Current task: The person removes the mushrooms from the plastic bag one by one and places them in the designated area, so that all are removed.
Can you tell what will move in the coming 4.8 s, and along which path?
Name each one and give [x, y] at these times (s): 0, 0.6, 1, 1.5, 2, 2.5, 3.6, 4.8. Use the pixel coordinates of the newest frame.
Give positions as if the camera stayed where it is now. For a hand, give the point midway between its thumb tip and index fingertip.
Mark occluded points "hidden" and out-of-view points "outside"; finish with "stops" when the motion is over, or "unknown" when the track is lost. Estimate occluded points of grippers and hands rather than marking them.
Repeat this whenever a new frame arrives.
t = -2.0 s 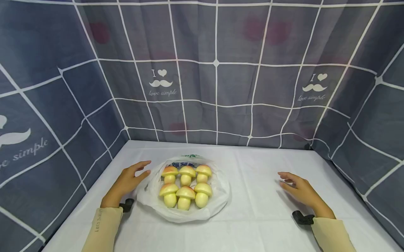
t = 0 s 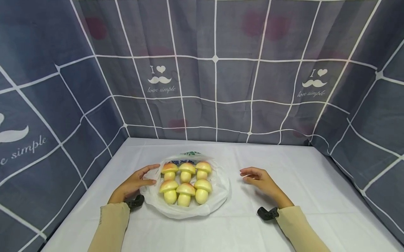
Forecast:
right hand: [242, 177] [236, 178] [232, 179] [226, 178] [219, 177] [211, 177] [205, 186] [206, 185]

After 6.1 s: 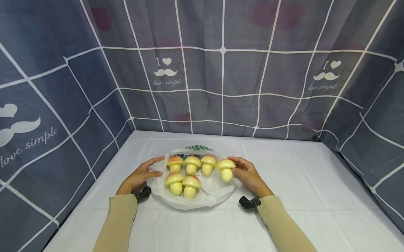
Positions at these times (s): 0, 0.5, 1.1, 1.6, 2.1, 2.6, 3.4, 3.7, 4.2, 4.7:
yellow toy mushroom: [226, 169] [234, 167] [240, 165] stops
right hand: [228, 166] [236, 162] [243, 161] [243, 162] [242, 162] [242, 162] [243, 159] [246, 154] [242, 154] [231, 158]

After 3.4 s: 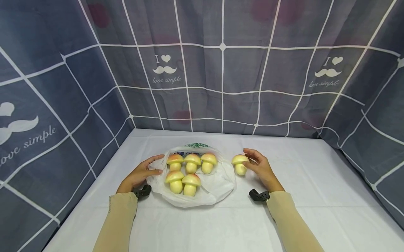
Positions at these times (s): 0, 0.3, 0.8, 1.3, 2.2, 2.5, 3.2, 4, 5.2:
right hand: [243, 157] [247, 153] [242, 152] [231, 156] [215, 168] [210, 172] [200, 177] [194, 182] [196, 181]

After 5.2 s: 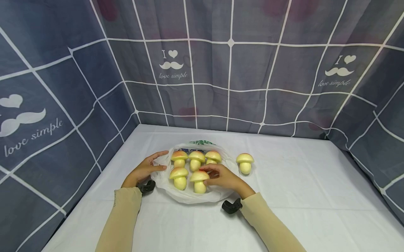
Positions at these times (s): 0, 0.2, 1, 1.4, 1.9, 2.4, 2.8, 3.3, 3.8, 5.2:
yellow toy mushroom: [199, 181] [202, 181] [209, 174] [213, 170] [220, 164] [227, 160] [233, 160] [241, 159] [251, 158] [266, 162]
right hand: [200, 178] [201, 176] [210, 168] [214, 165] [222, 159] [229, 156] [236, 156] [245, 154] [254, 154] [270, 159]

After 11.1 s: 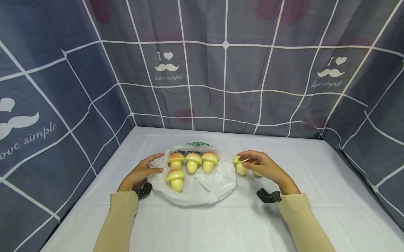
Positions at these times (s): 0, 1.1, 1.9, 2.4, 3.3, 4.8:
right hand: [240, 161] [222, 165] [211, 165] [203, 168] [191, 171] [177, 175]

